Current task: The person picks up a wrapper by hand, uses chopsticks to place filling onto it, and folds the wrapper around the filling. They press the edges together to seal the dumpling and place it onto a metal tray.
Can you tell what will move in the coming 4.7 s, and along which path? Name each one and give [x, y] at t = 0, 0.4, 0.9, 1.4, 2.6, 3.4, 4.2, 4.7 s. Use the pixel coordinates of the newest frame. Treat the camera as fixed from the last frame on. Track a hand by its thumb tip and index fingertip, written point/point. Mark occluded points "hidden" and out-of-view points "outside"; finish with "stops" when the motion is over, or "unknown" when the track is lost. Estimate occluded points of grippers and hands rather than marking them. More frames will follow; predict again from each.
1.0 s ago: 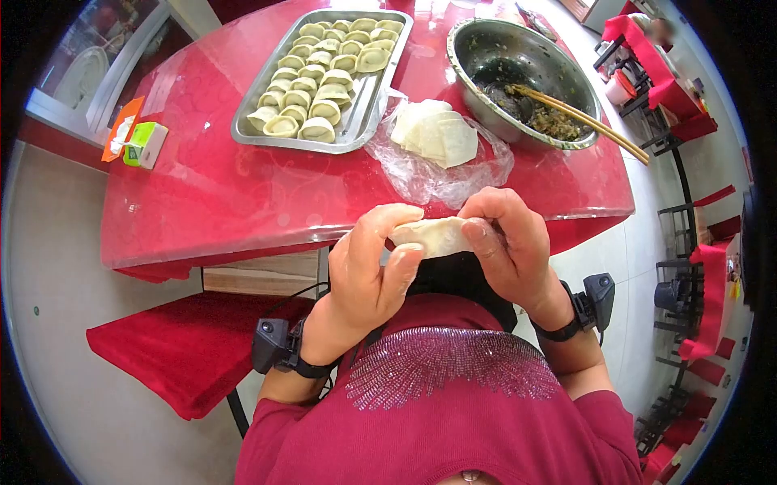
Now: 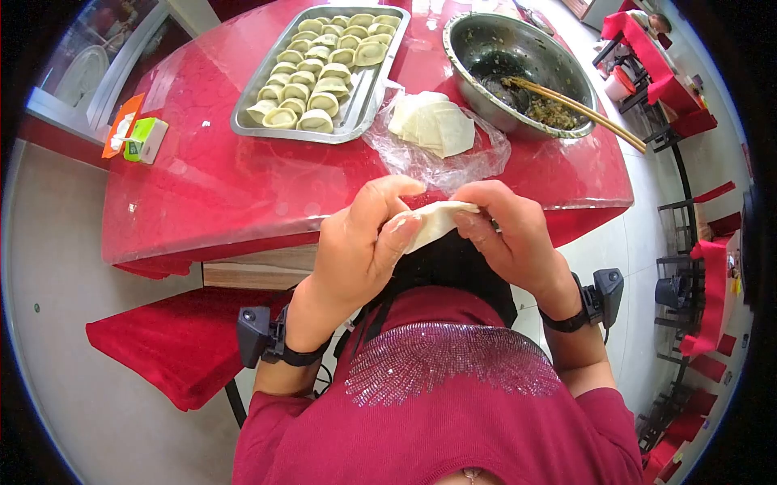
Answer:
folded dumpling: [435, 221] [442, 199] [449, 208] [459, 198] [447, 166] [452, 153] [437, 159] [425, 165]
left hand: [420, 217]/[412, 202] [410, 212]/[409, 199] [432, 228]/[434, 197] [421, 207]/[421, 201] [447, 197]/[460, 186] [431, 179]/[427, 143] [430, 155]/[423, 127] [437, 171]/[424, 139]
right hand: [456, 223]/[458, 203] [472, 211]/[474, 190] [480, 214]/[480, 195] [486, 208]/[499, 205] [449, 181]/[429, 175] [444, 164]/[429, 169] [438, 171]/[424, 180] [454, 179]/[460, 167]

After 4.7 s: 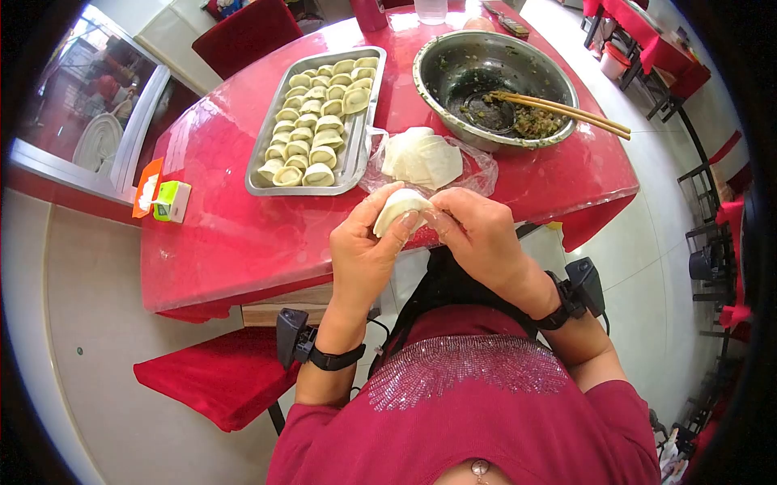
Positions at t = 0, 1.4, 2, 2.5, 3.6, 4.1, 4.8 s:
folded dumpling: [403, 210] [416, 236] [292, 137] [351, 113] stops
flat dough wrapper: hidden hidden hidden hidden [432, 149] [429, 184] [463, 173]
left hand: [413, 213]/[400, 186] [431, 237]/[424, 209] [304, 131]/[298, 117] [351, 117]/[347, 106] [432, 172]/[430, 158] [434, 234]/[443, 220] [413, 167]/[405, 146]
right hand: [431, 217]/[435, 204] [435, 239]/[429, 221] [579, 199]/[580, 183] [604, 210]/[604, 205] [592, 205]/[590, 196] [448, 175]/[427, 175] [479, 163]/[477, 146]

